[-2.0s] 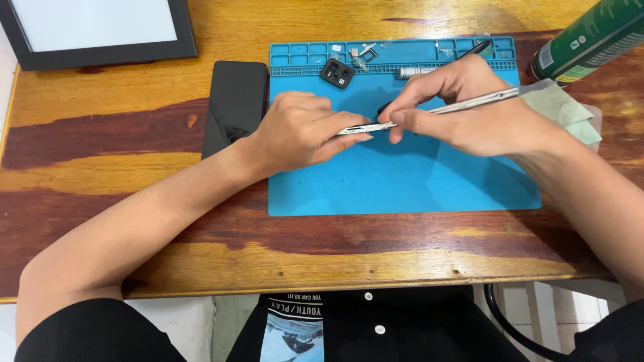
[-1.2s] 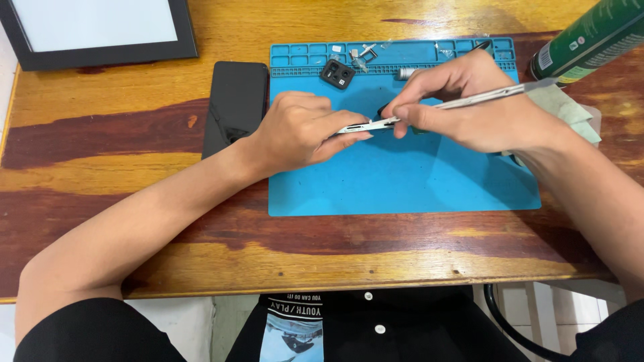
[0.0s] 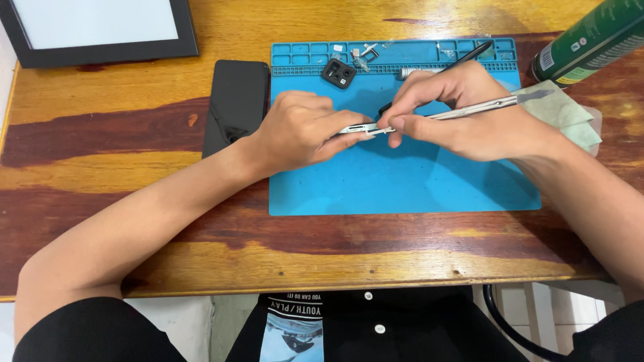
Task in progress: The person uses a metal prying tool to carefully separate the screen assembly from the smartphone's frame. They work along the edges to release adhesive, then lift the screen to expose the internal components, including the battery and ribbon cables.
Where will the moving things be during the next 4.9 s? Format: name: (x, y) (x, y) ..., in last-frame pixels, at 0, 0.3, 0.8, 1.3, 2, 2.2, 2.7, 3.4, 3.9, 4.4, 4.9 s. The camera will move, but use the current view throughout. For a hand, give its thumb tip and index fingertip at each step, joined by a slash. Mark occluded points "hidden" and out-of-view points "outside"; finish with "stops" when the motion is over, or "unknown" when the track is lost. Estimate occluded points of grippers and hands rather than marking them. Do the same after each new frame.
opened smartphone with white frame: (372, 127) (370, 127) (371, 126) (367, 130) (366, 131) (364, 131) (364, 130) (362, 133) (361, 134) (361, 133) (355, 138)
metal prying tool: (461, 113) (462, 111) (459, 111) (453, 118) (450, 119) (446, 125) (449, 124) (446, 127) (445, 127) (447, 126) (436, 134)
right hand: (397, 127)/(386, 129) (396, 126)/(385, 128) (393, 123)/(382, 124) (387, 130)/(377, 128) (386, 129)/(374, 130) (384, 134)/(371, 131) (385, 130)/(375, 131) (382, 134)/(371, 134) (379, 133)/(369, 135) (379, 135)/(369, 138) (376, 143)/(367, 144)

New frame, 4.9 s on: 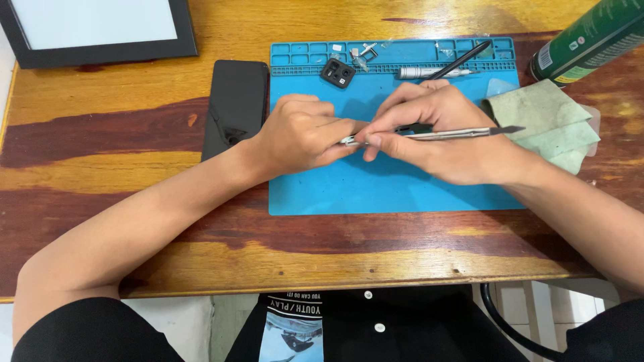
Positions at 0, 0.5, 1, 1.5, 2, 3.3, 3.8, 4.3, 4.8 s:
opened smartphone with white frame: (354, 139) (357, 137) (360, 136) (365, 132) (366, 135) (367, 133) (366, 134) (380, 133) (380, 130)
metal prying tool: (436, 135) (442, 133) (446, 128) (457, 116) (455, 119) (458, 118) (451, 123) (456, 105) (408, 127)
right hand: (376, 144)/(366, 145) (375, 139)/(367, 142) (379, 135)/(368, 138) (391, 132)/(381, 135) (392, 134)/(382, 137) (389, 134)/(379, 137) (385, 138)/(377, 141) (396, 99)/(384, 99) (360, 144)/(378, 106)

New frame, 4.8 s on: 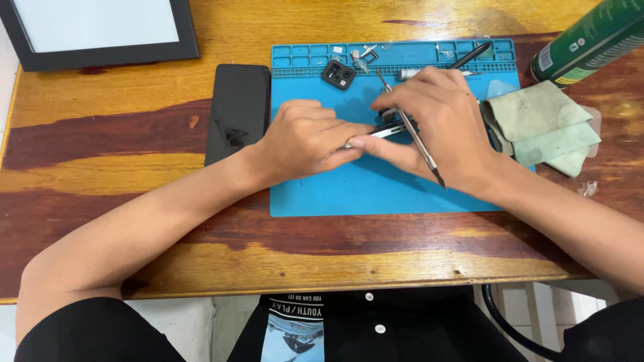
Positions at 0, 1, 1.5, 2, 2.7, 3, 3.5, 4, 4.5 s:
metal prying tool: (411, 129) (453, 108) (420, 119) (451, 120) (476, 76) (474, 78) (471, 82) (485, 97) (454, 104)
right hand: (363, 146)/(380, 108) (397, 147)/(407, 108) (371, 160)/(394, 111) (406, 109)/(395, 89) (431, 73)/(426, 106) (424, 80)/(419, 110) (422, 90)/(417, 113) (422, 105)/(429, 126) (397, 102)/(399, 127)

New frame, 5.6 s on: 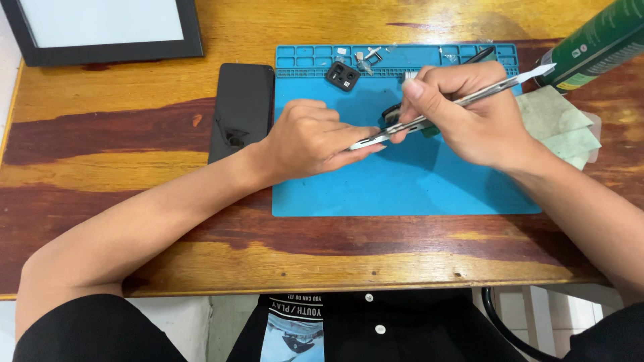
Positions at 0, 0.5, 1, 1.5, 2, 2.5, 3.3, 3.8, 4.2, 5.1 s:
opened smartphone with white frame: (380, 137) (381, 138) (381, 139) (380, 138) (382, 136) (382, 136) (382, 137) (381, 137) (382, 134) (396, 123)
metal prying tool: (464, 101) (459, 105) (453, 113) (463, 105) (471, 99) (465, 104) (464, 105) (460, 109) (478, 104) (517, 26)
left hand: (374, 150)/(371, 135) (374, 153)/(371, 137) (371, 153)/(371, 136) (376, 152)/(373, 136) (374, 149)/(373, 136) (374, 150)/(373, 135) (375, 151)/(374, 136) (372, 148)/(373, 136) (373, 147)/(372, 135) (374, 140)/(381, 115)
right hand: (407, 90)/(407, 125) (406, 93)/(406, 126) (401, 100)/(401, 130) (406, 92)/(407, 126) (411, 87)/(411, 123) (411, 89)/(414, 125) (406, 90)/(409, 126) (405, 93)/(405, 128) (427, 79)/(420, 115) (470, 21)/(457, 26)

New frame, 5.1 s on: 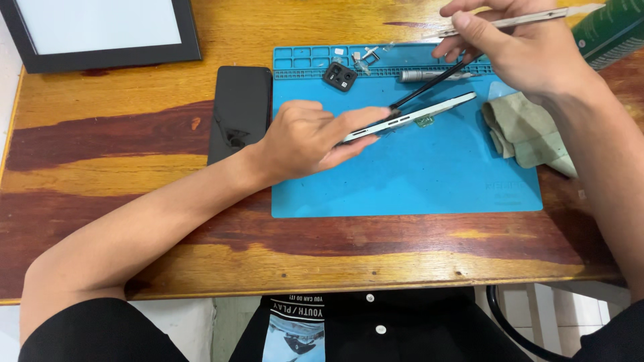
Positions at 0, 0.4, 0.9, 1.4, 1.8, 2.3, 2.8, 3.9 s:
metal prying tool: (508, 22) (497, 24) (500, 33) (491, 38) (480, 44) (492, 36) (489, 41) (481, 44)
left hand: (369, 140)/(374, 115) (368, 126)/(377, 111) (362, 133)/(387, 112) (363, 132)/(381, 109) (365, 136)/(389, 115) (364, 132)/(383, 112) (364, 133)/(383, 110) (366, 137)/(388, 118)
right hand: (461, 18)/(449, 24) (490, 6)/(482, 22) (471, 43)/(465, 55) (463, 50)/(456, 58) (450, 61)/(445, 68) (462, 48)/(459, 61) (459, 52)/(454, 60) (446, 62)/(442, 73)

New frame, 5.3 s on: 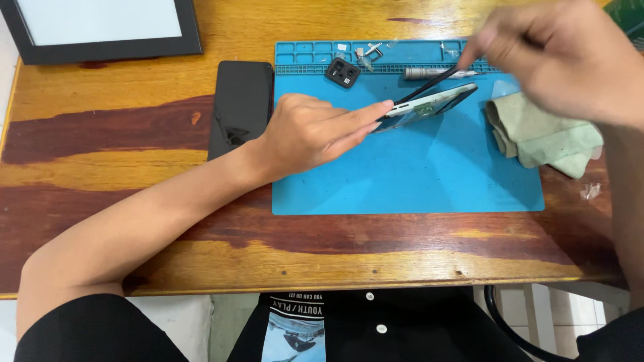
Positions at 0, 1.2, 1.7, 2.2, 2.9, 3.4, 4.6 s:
opened smartphone with white frame: (397, 112) (396, 110) (393, 112) (393, 114) (393, 114) (394, 115) (386, 103)
metal prying tool: (525, 38) (431, 89) (425, 99) (448, 92) (434, 97) (442, 88) (486, 53)
left hand: (365, 128)/(385, 106) (366, 127)/(386, 105) (370, 123)/(378, 110) (372, 125)/(388, 103) (364, 129)/(385, 109) (363, 130)/(386, 108) (366, 106)/(373, 75)
right hand: (462, 52)/(455, 64) (451, 98)/(461, 85) (447, 114)/(456, 96) (454, 102)/(450, 84) (451, 101)/(456, 89) (437, 110)/(437, 96) (486, 64)/(491, 61)

